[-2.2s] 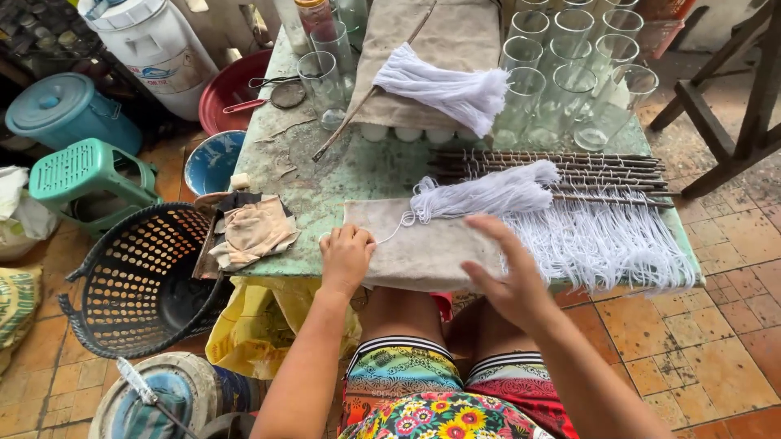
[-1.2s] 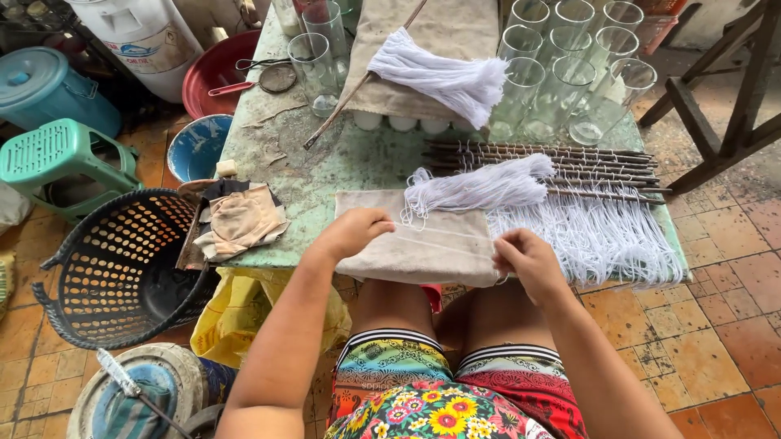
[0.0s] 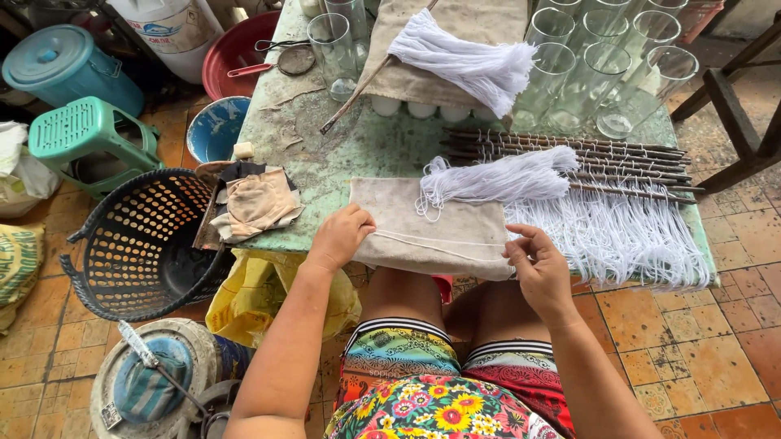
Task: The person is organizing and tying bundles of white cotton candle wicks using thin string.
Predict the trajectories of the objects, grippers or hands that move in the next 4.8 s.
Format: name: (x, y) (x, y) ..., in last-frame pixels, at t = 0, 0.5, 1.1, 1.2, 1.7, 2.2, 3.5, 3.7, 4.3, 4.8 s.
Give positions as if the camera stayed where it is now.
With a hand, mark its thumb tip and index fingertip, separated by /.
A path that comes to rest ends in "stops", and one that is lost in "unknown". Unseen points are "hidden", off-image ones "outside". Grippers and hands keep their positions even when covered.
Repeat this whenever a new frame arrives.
white cotton wick string: (439, 245) (455, 225) (489, 239) (487, 239) (464, 254) (485, 241) (538, 239) (604, 205) (461, 210) (548, 230)
white cotton wick string: hidden hidden hidden hidden hidden hidden hidden (431, 213) (312, 177) (428, 242)
left hand: (377, 227)/(369, 228) (377, 226)/(368, 225) (486, 238)/(497, 223) (483, 241)/(488, 234) (494, 260)/(496, 257) (481, 246)/(480, 243) (465, 264)/(463, 262) (430, 225)/(428, 224) (248, 147)/(252, 155) (472, 231)/(473, 223)
right hand: (513, 243)/(511, 228) (553, 236)/(561, 207) (493, 240)/(512, 208) (497, 241)/(520, 209) (474, 249)/(455, 239) (489, 239)/(488, 238) (658, 192)/(620, 168) (601, 179)/(609, 170) (429, 238)/(450, 190) (493, 242)/(535, 192)

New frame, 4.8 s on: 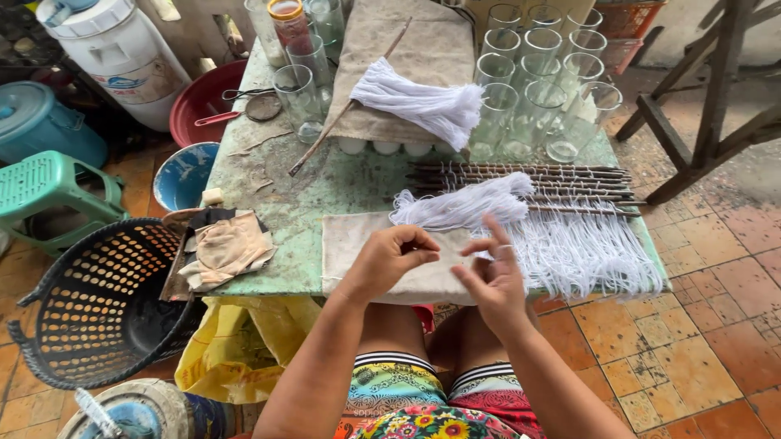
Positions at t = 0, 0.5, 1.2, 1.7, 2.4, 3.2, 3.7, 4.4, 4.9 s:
white cotton wick string: (506, 250) (462, 300) (484, 299) (498, 309) (494, 307) (464, 246) (470, 243) (477, 240) (486, 238)
white cotton wick string: (397, 271) (418, 279) (433, 256) (425, 265) (434, 267) (436, 246) (447, 271) (443, 242) (443, 241)
left hand: (437, 257)/(437, 249) (414, 259)/(415, 251) (394, 249)/(394, 259) (359, 251)/(358, 248) (381, 264)/(375, 265) (436, 245)/(448, 229) (445, 264)/(449, 262) (438, 249)/(437, 244) (438, 246)/(439, 245)
right hand: (458, 266)/(490, 215) (442, 270)/(441, 264) (498, 251)/(494, 253) (514, 267)/(508, 267) (509, 267)/(504, 266) (439, 249)/(442, 246) (434, 253)/(430, 263) (446, 240)/(444, 239) (455, 237)/(455, 242)

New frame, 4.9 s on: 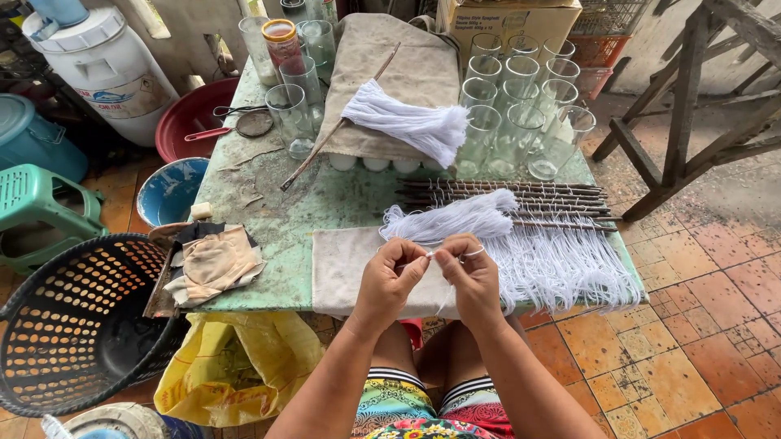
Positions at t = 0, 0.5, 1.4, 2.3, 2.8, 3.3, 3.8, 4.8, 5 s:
white cotton wick string: (431, 256) (425, 281) hidden hidden hidden hidden hidden hidden hidden
white cotton wick string: hidden hidden (382, 253) (264, 218) (429, 272) (417, 278) (421, 278) (425, 254) (410, 278)
left hand: (427, 260)/(427, 259) (426, 255)/(428, 254) (374, 257)/(375, 256) (263, 208)/(262, 212) (428, 274)/(430, 264) (344, 263)/(344, 258) (369, 282)/(365, 280) (348, 261)/(342, 261) (388, 252)/(388, 247)
right hand: (443, 252)/(442, 256) (423, 300)/(415, 298) (446, 226)/(446, 203) (408, 253)/(420, 220) (411, 291)/(422, 253) (488, 274)/(487, 275) (492, 271)/(492, 265) (505, 248)/(528, 231) (452, 262)/(468, 235)

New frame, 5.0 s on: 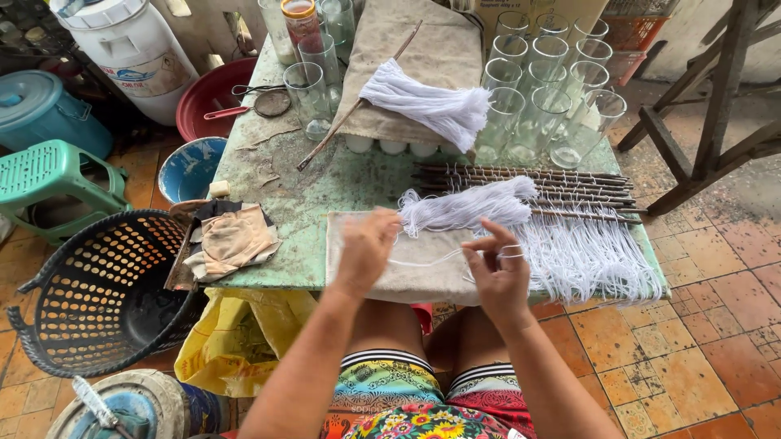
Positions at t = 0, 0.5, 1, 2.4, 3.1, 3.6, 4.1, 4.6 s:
white cotton wick string: (425, 262) (454, 252) (444, 253) (465, 275) hidden hidden hidden hidden
white cotton wick string: hidden hidden hidden hidden (396, 234) (329, 223) (428, 256) (419, 261)
left hand: (403, 235)/(403, 230) (448, 251)/(448, 248) (442, 247)/(440, 242) (461, 273)/(467, 275) (398, 240)/(387, 239) (298, 205)/(299, 214) (430, 259)/(427, 263) (349, 251)/(347, 259)
right hand: (468, 248)/(486, 221) (466, 247)/(470, 232) (451, 256)/(453, 255) (432, 288)/(441, 229) (418, 240)/(427, 204) (424, 237)/(432, 216) (428, 266)/(427, 255) (499, 265)/(497, 268)

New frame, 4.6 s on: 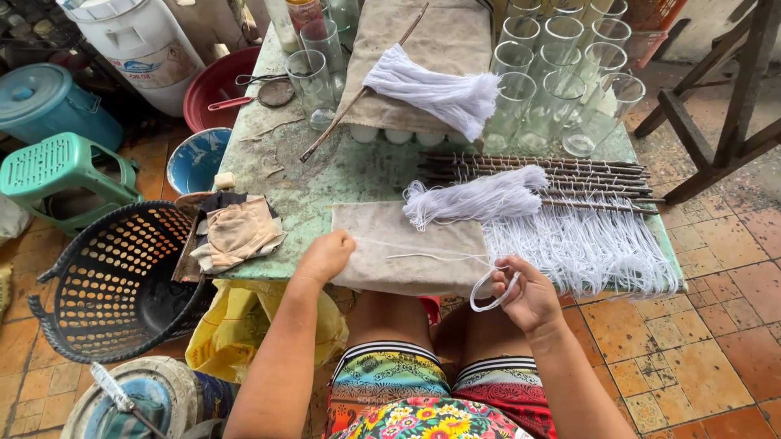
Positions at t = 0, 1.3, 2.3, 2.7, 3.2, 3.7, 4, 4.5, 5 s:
white cotton wick string: (427, 252) (446, 257) (429, 254) (457, 244) (453, 272) (461, 252) (457, 253) (445, 273) (495, 255)
left hand: (356, 242)/(354, 251) (402, 252)/(398, 251) (374, 242)/(369, 239) (456, 252)/(459, 243) (468, 264)/(468, 261) (455, 254)/(454, 254) (455, 249)/(453, 249) (458, 250)/(460, 248) (445, 269)/(443, 274)
right hand: (509, 257)/(507, 260) (530, 261)/(524, 259) (501, 236)/(502, 233) (457, 253)/(458, 246) (455, 256)/(450, 261) (463, 249)/(462, 249) (463, 253)/(465, 250) (480, 264)/(461, 251) (600, 198)/(564, 175)

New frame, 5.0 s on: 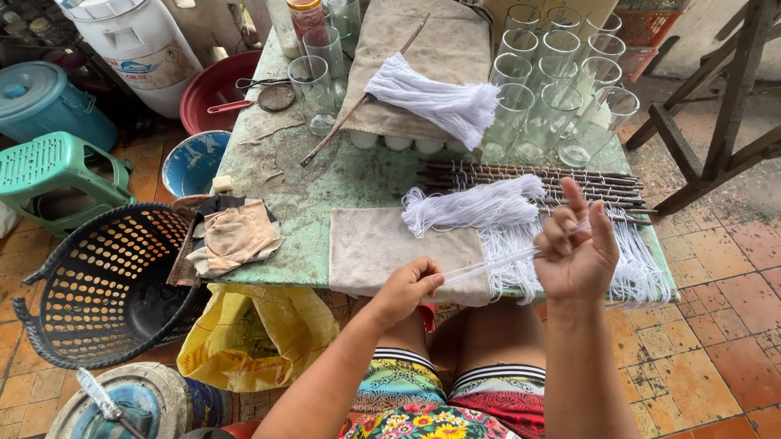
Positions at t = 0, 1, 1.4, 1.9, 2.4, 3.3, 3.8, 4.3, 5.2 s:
white cotton wick string: hidden (401, 211) (253, 196) (433, 252) (431, 259) (441, 266) (443, 266) (450, 267) (456, 259)
left hand: (443, 277)/(441, 281) (396, 206)/(394, 208) (225, 182)/(231, 186) (412, 229)/(414, 228) (358, 247)/(358, 240) (382, 275)/(378, 274) (398, 260)/(391, 262) (407, 269)/(398, 273) (455, 259)/(455, 255)
right hand: (597, 208)/(562, 185) (432, 243)/(442, 202) (447, 228)/(456, 207) (446, 253)/(443, 251) (516, 251)/(514, 255) (540, 249)/(537, 251) (537, 252)/(534, 253) (568, 247)/(570, 250) (459, 260)/(463, 253)

